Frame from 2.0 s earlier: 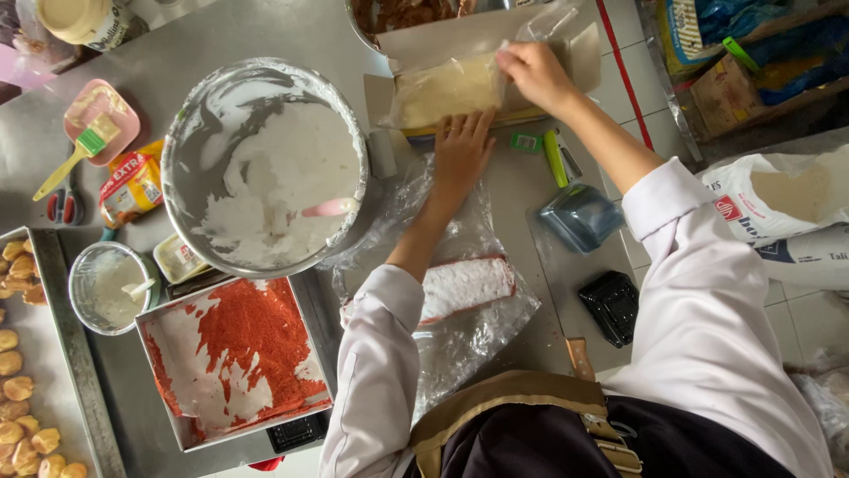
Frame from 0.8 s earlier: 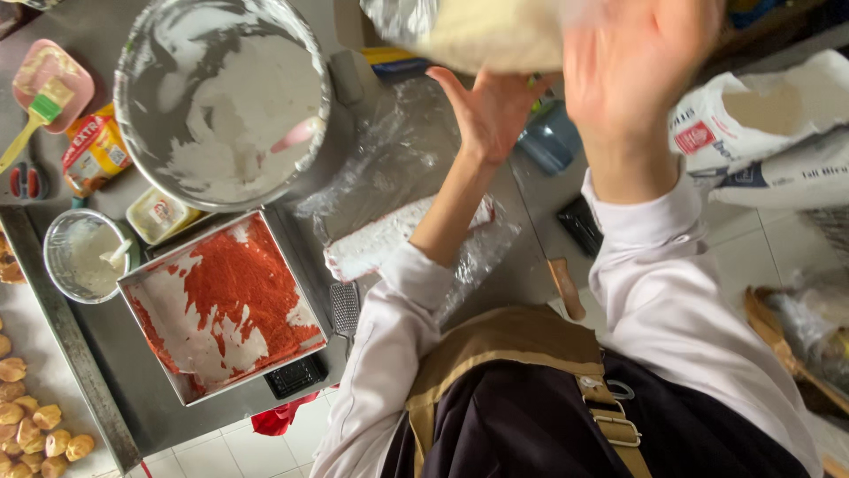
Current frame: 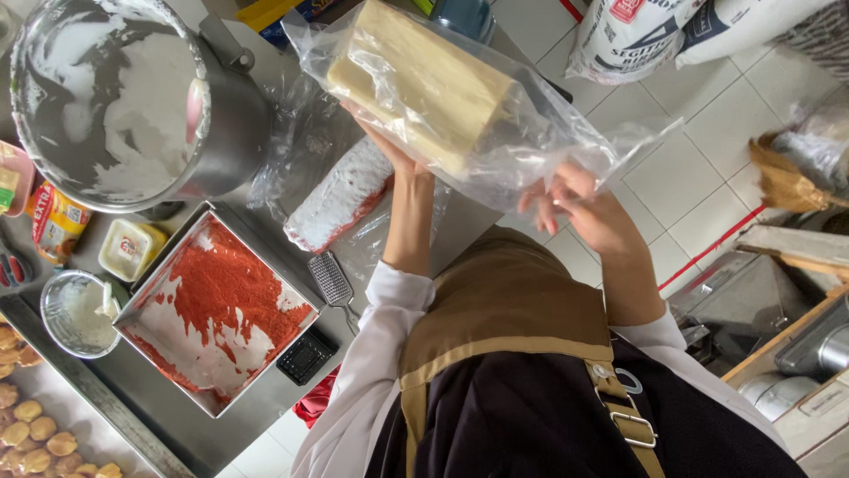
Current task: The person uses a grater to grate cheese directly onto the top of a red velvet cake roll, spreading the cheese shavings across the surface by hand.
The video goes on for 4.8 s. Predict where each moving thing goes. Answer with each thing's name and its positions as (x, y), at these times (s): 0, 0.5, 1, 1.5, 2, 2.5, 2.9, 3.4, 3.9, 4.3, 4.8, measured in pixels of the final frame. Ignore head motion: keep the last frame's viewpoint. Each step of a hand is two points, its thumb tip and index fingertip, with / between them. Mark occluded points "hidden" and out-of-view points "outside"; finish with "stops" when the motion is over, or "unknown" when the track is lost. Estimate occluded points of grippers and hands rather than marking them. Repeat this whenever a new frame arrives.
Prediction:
pale yellow cheese block: (422, 88) (427, 103) (453, 129) (476, 154) (501, 170) (510, 183) (509, 183) (596, 222) (585, 200) (566, 170) (500, 139)
clear plastic bag: (497, 119) (480, 139) (451, 128) (439, 110) (470, 98) (453, 82) (459, 63) (466, 90) (467, 80) (467, 80) hidden
small clear plastic cheese wrapper: hidden hidden (541, 232) (547, 222) (557, 242) (571, 247) (568, 243) (651, 296) (633, 283) (613, 264) (552, 208)
left hand: (349, 108)/(384, 71) (360, 119)/(388, 81) (368, 112)/(406, 86) (389, 96)/(406, 81) (423, 80)/(443, 81) (377, 27)/(373, 21) (463, 84)/(434, 62) (496, 137)/(493, 106) (481, 161)/(447, 148) (491, 158)/(484, 119) (481, 184)/(473, 156)
right hand: (554, 183)/(544, 182) (560, 168)/(518, 170) (510, 155)/(473, 155) (510, 155)/(475, 156) (519, 164)/(483, 163) (529, 176)/(495, 173) (536, 174)/(501, 170) (628, 215)/(591, 201) (614, 202)/(574, 188) (587, 176)/(546, 169) (529, 154)/(497, 159)

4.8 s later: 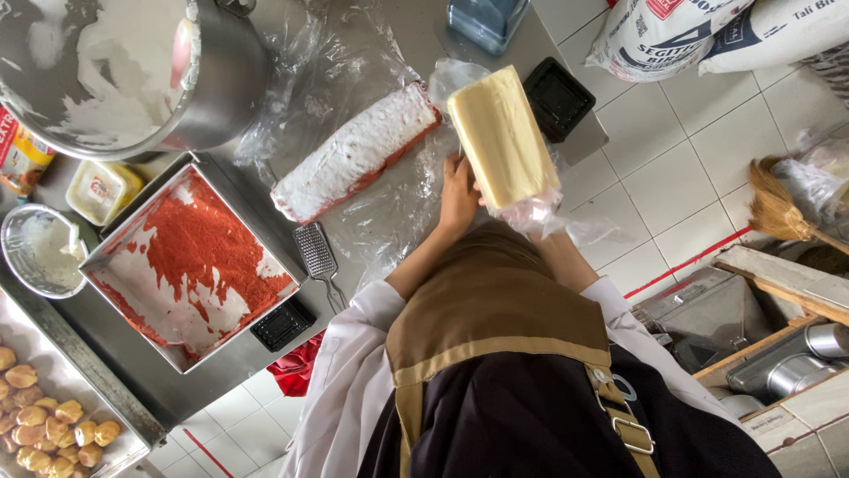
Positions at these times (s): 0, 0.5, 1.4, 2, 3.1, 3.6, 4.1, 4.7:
pale yellow cheese block: (503, 138) (494, 124) (490, 125) (506, 124) (498, 127) stops
small clear plastic cheese wrapper: (544, 219) (528, 200) (522, 197) (546, 200) (552, 194) (512, 211) stops
metal hand grater: (316, 251) (316, 251) (316, 251) (316, 251) (316, 251) (316, 251) (340, 240) (363, 171)
left hand: (476, 182)/(472, 151) (462, 186)/(463, 152) (482, 161)/(451, 125) (507, 170)/(469, 129) (508, 189)/(490, 151) (385, 245)/(371, 237) (360, 282)/(353, 289) (405, 259)/(378, 245)
right hand: (529, 159)/(496, 158) (537, 150)/(502, 153) (517, 179)/(521, 147) (525, 199)/(538, 135) (565, 178)/(568, 177) (481, 233)/(491, 226) (411, 274)/(415, 262) (378, 235)/(369, 235)

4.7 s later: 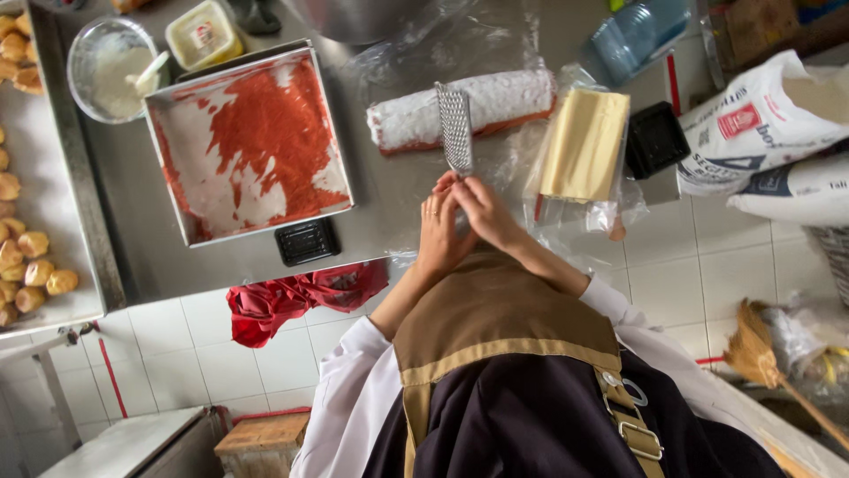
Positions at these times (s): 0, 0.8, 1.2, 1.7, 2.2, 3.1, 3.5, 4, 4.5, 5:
pale yellow cheese block: (585, 145) (585, 145) (570, 133) (559, 144) (564, 154) (577, 134) stops
metal hand grater: (455, 130) (578, 149) (578, 104) (608, 89) (625, 142) (560, 82) (562, 75) (566, 75) (568, 87) (569, 108)
left hand: (467, 219)/(454, 192) (523, 157)/(519, 128) (558, 161)/(542, 107) (553, 148)/(539, 104) (541, 131)/(538, 108) (531, 176)/(528, 137) (547, 211)/(530, 147) (550, 208)/(536, 147) stops
right hand: (455, 185)/(442, 184) (572, 208)/(594, 167) (570, 164)/(589, 134) (592, 147)/(614, 126) (599, 186)/(584, 199) (550, 132)/(560, 115) (552, 125)/(559, 107) (556, 124)/(566, 105) (552, 140)/(565, 122) (548, 164)/(565, 142)

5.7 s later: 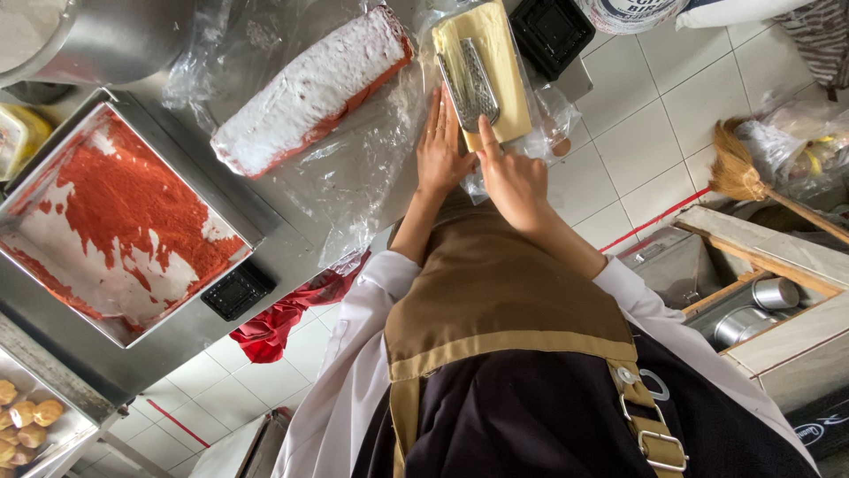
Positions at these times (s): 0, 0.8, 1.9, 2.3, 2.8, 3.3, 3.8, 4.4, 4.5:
metal hand grater: (468, 85) (475, 113) (447, 138) (329, 128) (226, 163) (232, 169) (235, 170) (246, 177) (248, 181)
bunch of grated cheese: (460, 69) (465, 93) (425, 94) (279, 79) (190, 130) (207, 143) (201, 145) (222, 153) (220, 153)
left hand: (479, 143)/(444, 91) (471, 152)/(443, 92) (360, 64)/(438, 76) (215, 92)/(272, 45) (160, 126)/(193, 129) (181, 132)/(194, 117) (146, 122)/(203, 106) (201, 133)/(204, 112) (202, 134)/(201, 109)
right hand: (477, 156)/(487, 113) (490, 183)/(495, 143) (466, 206)/(472, 171) (379, 185)/(367, 151) (288, 209)/(264, 177) (289, 219)/(267, 185) (293, 221)/(270, 188) (301, 228)/(283, 193) (301, 232)/(284, 198)

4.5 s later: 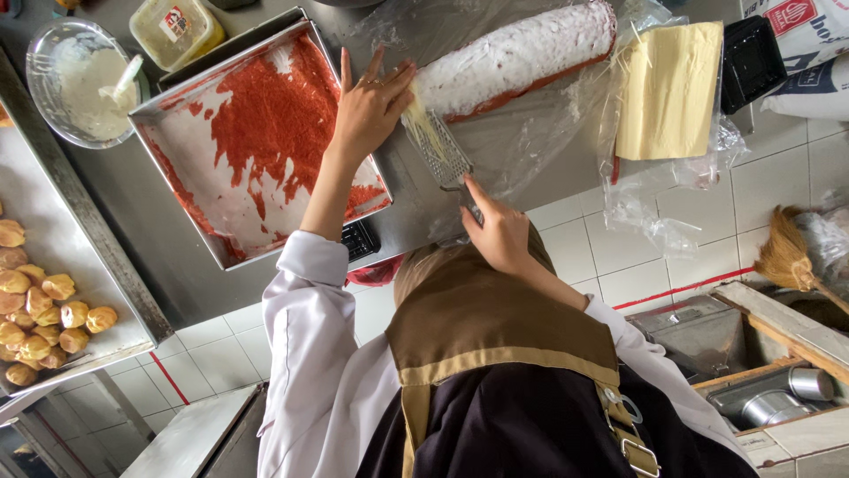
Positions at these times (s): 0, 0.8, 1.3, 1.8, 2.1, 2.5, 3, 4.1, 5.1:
metal hand grater: (438, 147) (456, 172) (432, 122) (437, 133) (443, 147) (475, 162) (490, 149) (548, 117) (673, 25)
bunch of grated cheese: (418, 114) (410, 101) (406, 90) (407, 92) (410, 94) (411, 98) (414, 101) (412, 100) (427, 99)
left hand: (411, 91)/(412, 68) (417, 110)/(412, 67) (431, 177)/(444, 143) (424, 155)/(432, 127) (420, 150)/(425, 126) (424, 164)/(432, 128) (422, 147)/(422, 135) (413, 110)/(406, 82) (661, 179)/(646, 108)
right hand: (464, 209)/(469, 174) (486, 229)/(498, 190) (453, 185)/(458, 177) (458, 193)/(461, 191) (468, 204)/(472, 200) (507, 212)/(511, 205) (523, 206)/(526, 200) (569, 185)/(572, 179) (656, 93)/(676, 66)

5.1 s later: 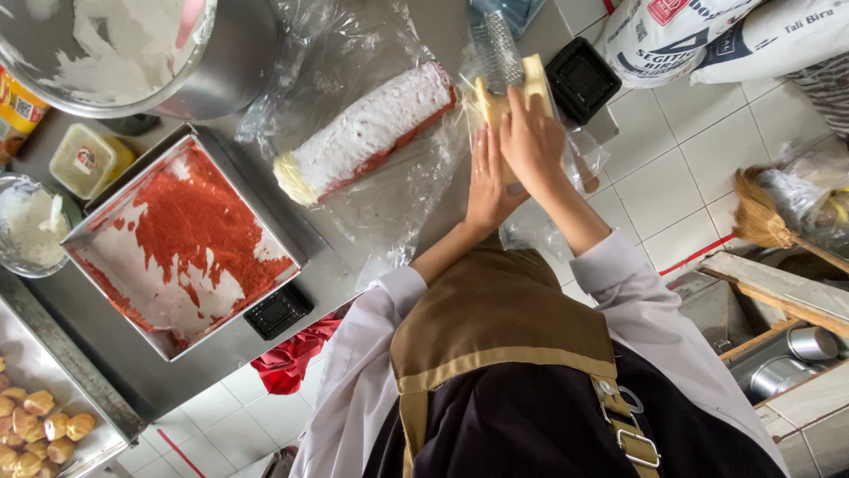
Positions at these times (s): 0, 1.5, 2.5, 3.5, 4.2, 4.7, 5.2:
metal hand grater: (497, 53) (510, 96) (528, 158) (548, 175) (460, 144) (338, 173) (338, 182)
bunch of grated cheese: hidden (508, 91) (525, 138) (534, 136) (429, 89) (301, 138) (305, 150)
left hand: (538, 188)/(493, 133) (525, 169)/(484, 137) (540, 174)/(486, 132) (490, 104)/(540, 132) (383, 90)/(420, 69) (281, 141)/(287, 115) (286, 148)/(293, 128)
right hand: (509, 112)/(514, 86) (518, 153)/(527, 133) (536, 213)/(544, 190) (558, 238)/(567, 213) (489, 206)/(492, 180) (384, 217)/(372, 193) (379, 228)/(368, 204)

